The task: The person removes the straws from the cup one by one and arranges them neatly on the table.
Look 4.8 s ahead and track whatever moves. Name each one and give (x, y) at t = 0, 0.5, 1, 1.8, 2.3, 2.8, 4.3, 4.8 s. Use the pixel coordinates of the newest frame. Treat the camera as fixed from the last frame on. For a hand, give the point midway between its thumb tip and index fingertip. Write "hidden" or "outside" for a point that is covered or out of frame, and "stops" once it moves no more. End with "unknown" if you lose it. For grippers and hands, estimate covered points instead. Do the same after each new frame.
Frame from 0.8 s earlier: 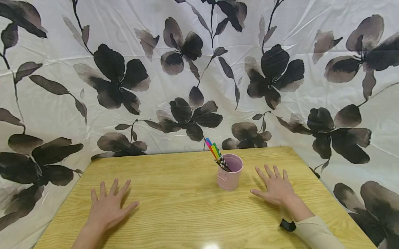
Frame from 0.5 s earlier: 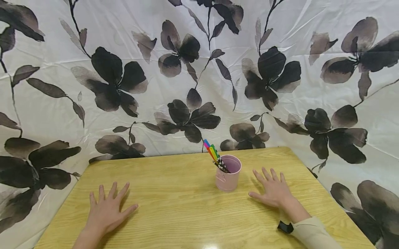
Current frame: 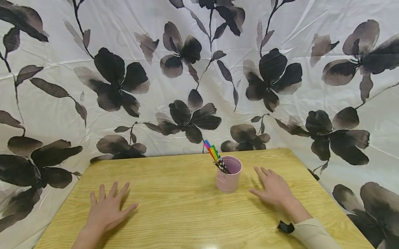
red straw: (218, 163) (218, 163) (218, 163) (218, 163) (218, 163) hidden (183, 127) (180, 144)
left hand: (129, 192) (140, 190) (156, 182) (181, 170) (199, 160) (205, 153) (174, 115) (169, 122)
right hand: (246, 177) (239, 166) (232, 158) (226, 157) stops

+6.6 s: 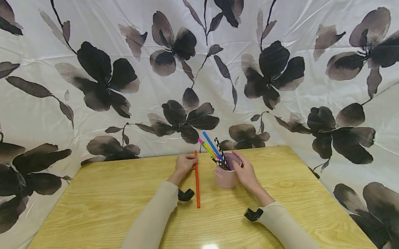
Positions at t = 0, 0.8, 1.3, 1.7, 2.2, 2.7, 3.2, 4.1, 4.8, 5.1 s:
left hand: (193, 158) (194, 160) (193, 160) (192, 160) (193, 160) (192, 159) (198, 154) (206, 149) stops

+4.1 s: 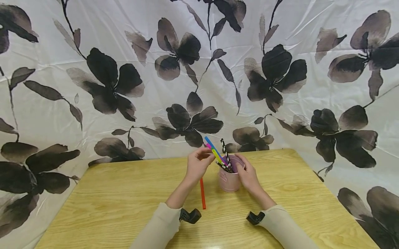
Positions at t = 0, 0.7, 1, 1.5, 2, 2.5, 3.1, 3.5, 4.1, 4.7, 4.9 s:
pink straw: (220, 160) (219, 157) (220, 160) (219, 159) (211, 150) (187, 134) (187, 151) (187, 161) (188, 174) (189, 180) (190, 180)
left hand: (208, 153) (205, 150) (206, 151) (206, 150) (196, 140) (173, 118) (174, 127) (177, 136) (179, 149) (183, 155) (184, 156)

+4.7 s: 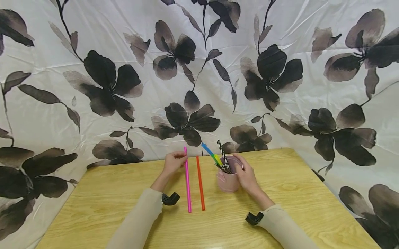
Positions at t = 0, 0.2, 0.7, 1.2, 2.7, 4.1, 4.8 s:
left hand: (182, 155) (182, 156) (185, 161) (186, 162) (186, 163) (185, 167) (196, 156)

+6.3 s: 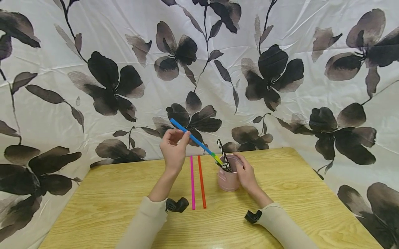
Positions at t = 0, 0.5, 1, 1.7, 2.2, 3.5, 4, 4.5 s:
blue straw: (195, 140) (177, 147) (178, 162) (181, 178) (184, 181) stops
left hand: (181, 133) (166, 125) (171, 138) (176, 154) (178, 159) (181, 164) stops

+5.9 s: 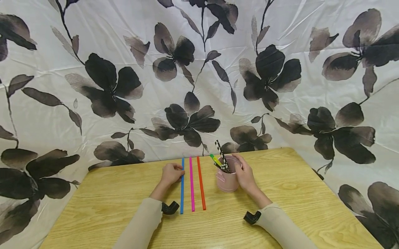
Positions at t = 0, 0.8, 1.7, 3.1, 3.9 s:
green straw: (221, 166) (221, 166) (221, 166) (198, 147) (170, 156)
left hand: (179, 169) (177, 170) (197, 162) (185, 141) (162, 133)

